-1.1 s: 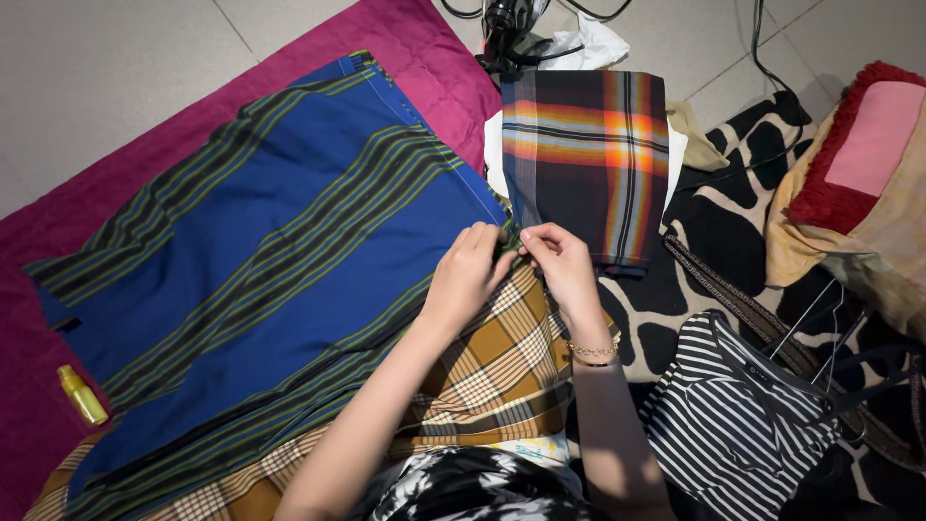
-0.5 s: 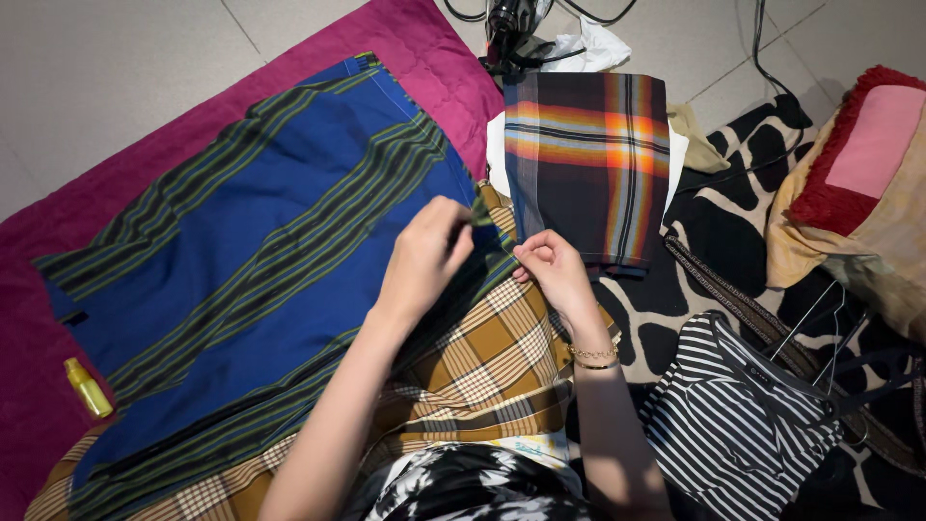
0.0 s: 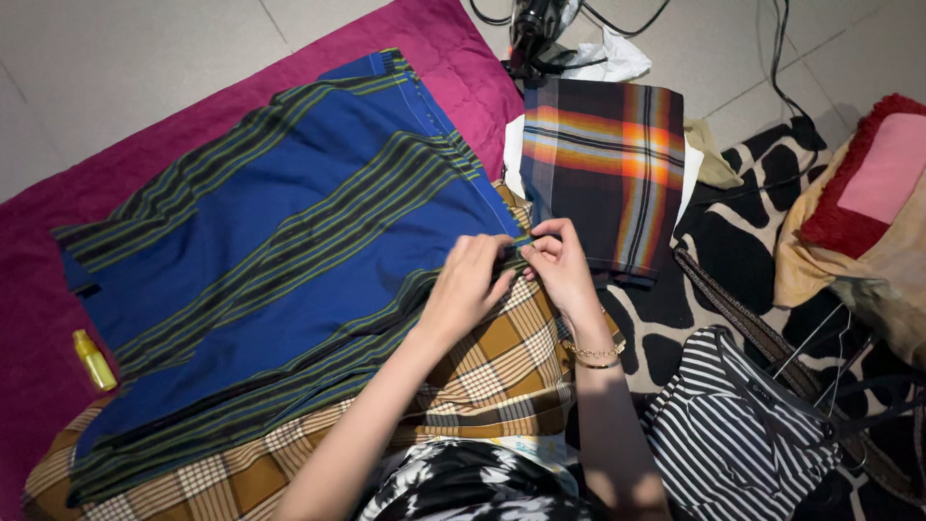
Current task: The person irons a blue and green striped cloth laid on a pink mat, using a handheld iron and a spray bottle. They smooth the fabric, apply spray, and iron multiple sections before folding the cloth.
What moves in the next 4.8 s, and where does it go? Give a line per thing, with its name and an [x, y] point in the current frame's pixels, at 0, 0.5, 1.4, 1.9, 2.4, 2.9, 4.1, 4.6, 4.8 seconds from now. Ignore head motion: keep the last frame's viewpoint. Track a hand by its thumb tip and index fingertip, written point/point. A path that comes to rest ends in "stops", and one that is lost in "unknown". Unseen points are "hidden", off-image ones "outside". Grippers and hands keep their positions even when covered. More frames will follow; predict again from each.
blue and green striped cloth: [292, 260] [259, 285] [252, 294] [250, 306] [232, 324] [206, 336] [191, 359] [207, 361] [205, 369]
left hand: [509, 279]/[505, 248] [398, 326]/[385, 297] [244, 407]/[247, 390] [195, 431]/[196, 419] [66, 513]/[58, 483] outside outside outside/[45, 517] outside
right hand: [523, 245]/[535, 231] [495, 253]/[498, 243] [419, 328]/[415, 303] [429, 316]/[427, 290] [429, 288]/[424, 281] [394, 346]/[397, 315] [84, 504]/[72, 480] [107, 483]/[107, 472] [103, 473]/[97, 458]

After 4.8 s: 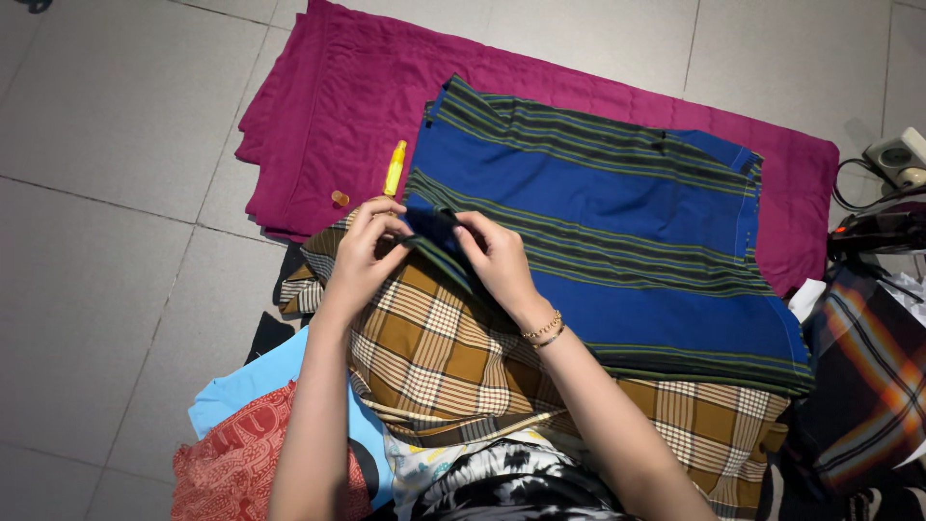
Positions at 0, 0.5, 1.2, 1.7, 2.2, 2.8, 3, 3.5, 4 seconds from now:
blue and green striped cloth: [590, 239] [592, 233] [593, 217] [597, 225] [609, 198] [591, 172] [587, 173] [612, 150] [585, 212]
left hand: [411, 245]/[404, 232] [413, 245]/[411, 233] [377, 210]/[361, 202] [370, 209]/[348, 175] [387, 168]/[377, 165] [435, 138]/[418, 119] [463, 222]/[457, 145] [456, 164]/[452, 133] [440, 214]/[446, 191]
right hand: [455, 232]/[455, 219] [439, 255]/[440, 243] [629, 332]/[638, 317] [712, 360]/[718, 340] [761, 283]/[770, 279] [705, 215]/[731, 213] [665, 264]/[707, 221] [752, 227]/[767, 199] [703, 303]/[718, 268]

